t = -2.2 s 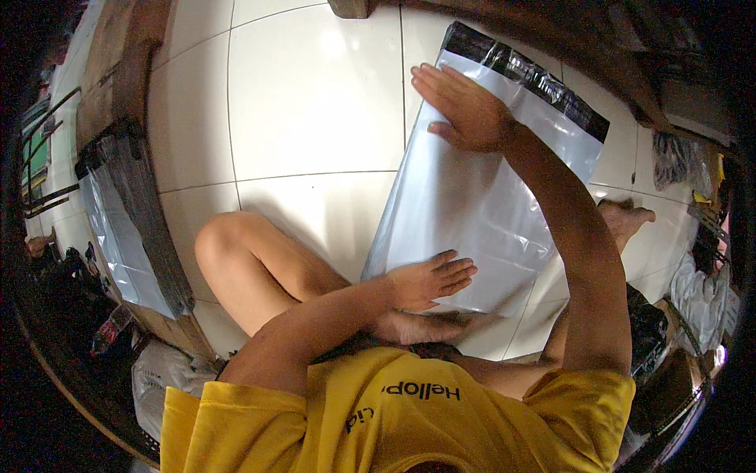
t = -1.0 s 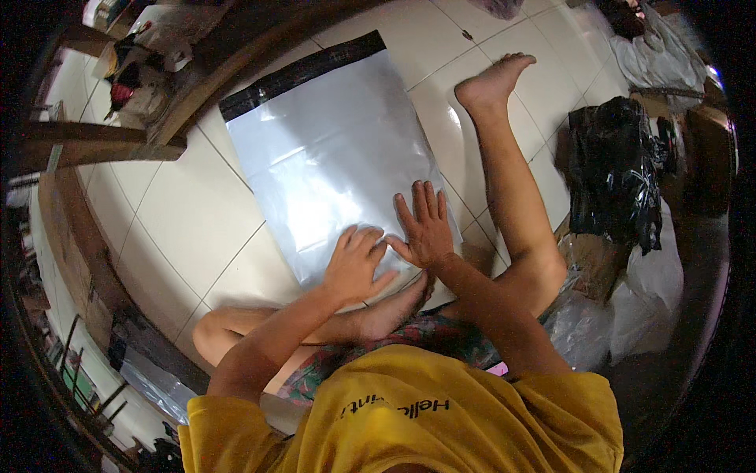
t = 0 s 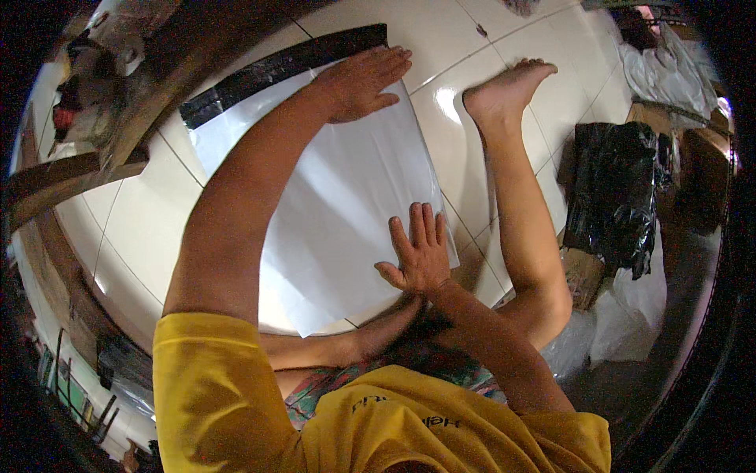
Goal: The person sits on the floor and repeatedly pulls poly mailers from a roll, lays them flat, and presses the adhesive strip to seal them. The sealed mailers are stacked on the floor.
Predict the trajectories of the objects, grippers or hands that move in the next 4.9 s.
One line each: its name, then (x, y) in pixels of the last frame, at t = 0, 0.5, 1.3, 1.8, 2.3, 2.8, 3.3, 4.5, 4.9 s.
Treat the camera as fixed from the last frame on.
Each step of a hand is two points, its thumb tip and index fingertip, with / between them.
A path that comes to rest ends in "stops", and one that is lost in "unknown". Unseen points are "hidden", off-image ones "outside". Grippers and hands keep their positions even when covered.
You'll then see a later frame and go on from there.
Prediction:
left hand: (392, 94)/(407, 59) (414, 189)/(410, 176) (420, 162)/(419, 148) (384, 72)/(384, 56) (393, 190)/(389, 165) (360, 99)/(353, 74) (359, 192)/(353, 171) (382, 294)/(380, 257) (383, 287)/(375, 260)

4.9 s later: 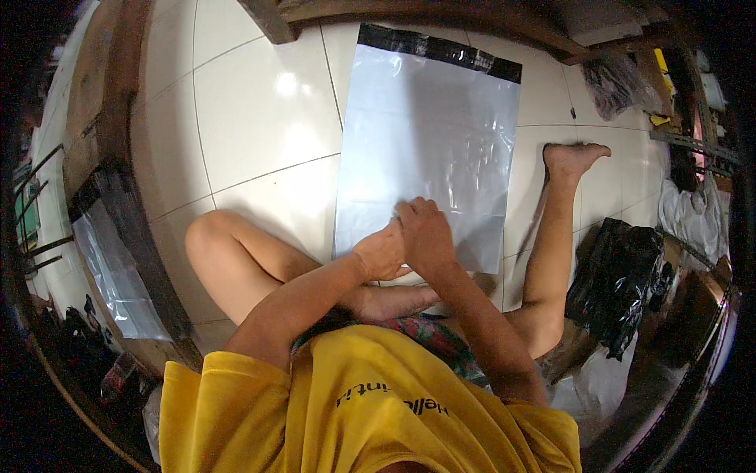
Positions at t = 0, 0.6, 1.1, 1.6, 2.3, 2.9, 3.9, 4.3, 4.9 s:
left hand: (410, 266)/(413, 241) (411, 277)/(435, 246) (422, 268)/(438, 239) (416, 277)/(438, 245) (384, 270)/(407, 233) (386, 273)/(409, 237) (374, 273)/(398, 239) (379, 276)/(397, 234) (349, 165)/(320, 153)
right hand: (399, 222)/(410, 193) (398, 82)/(397, 68) (378, 196)/(374, 177) (379, 81)/(374, 63) (379, 84)/(377, 67) (365, 124)/(364, 109) (376, 174)/(365, 138) (425, 105)/(426, 83) (479, 166)/(496, 167)

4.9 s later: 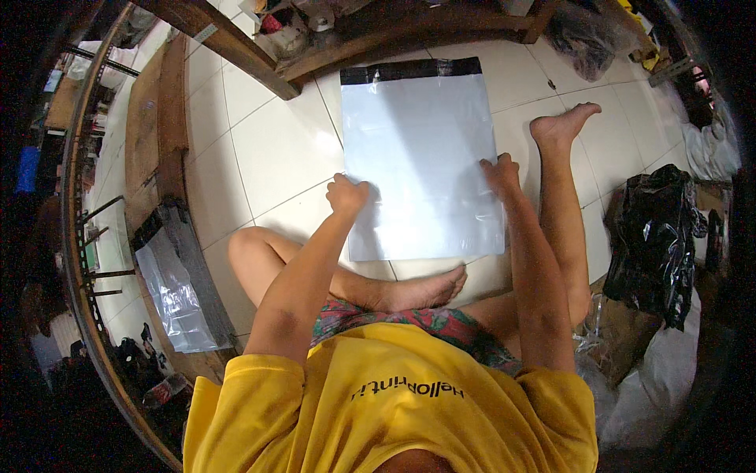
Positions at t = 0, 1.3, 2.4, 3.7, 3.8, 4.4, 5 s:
stack of grey poly mailers with black strip: (421, 160) (422, 160) (396, 177) (307, 197) (306, 198) (311, 204) (306, 207)
left hand: (364, 185)/(340, 180) (358, 176)/(348, 172) (333, 171)/(322, 163) (260, 211)/(252, 206) (260, 211)/(253, 206) (259, 215)/(247, 218) (303, 284)/(301, 305)
right hand: (478, 162)/(499, 161) (482, 162)/(498, 158) (457, 156)/(462, 149) (374, 227)/(378, 229) (378, 228)/(383, 230) (324, 87)/(328, 71) (327, 129)/(340, 113)

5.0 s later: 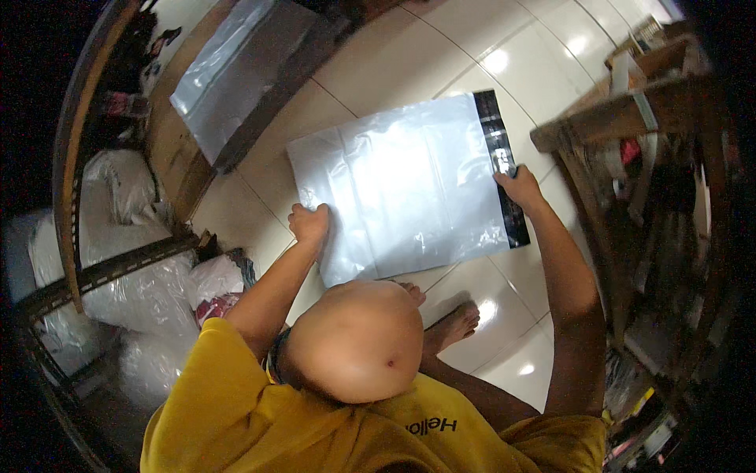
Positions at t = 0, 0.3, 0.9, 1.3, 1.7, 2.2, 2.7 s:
left hand: (323, 207)/(299, 208) (322, 203)/(302, 209) (313, 198)/(302, 199) (319, 198)/(306, 195) (318, 196)/(306, 191) stops
right hand: (494, 174)/(512, 175) (497, 171)/(510, 173) (497, 166)/(501, 165) (499, 166)/(502, 161) (503, 164)/(505, 157) (502, 164)/(502, 153) (505, 160)/(507, 152)

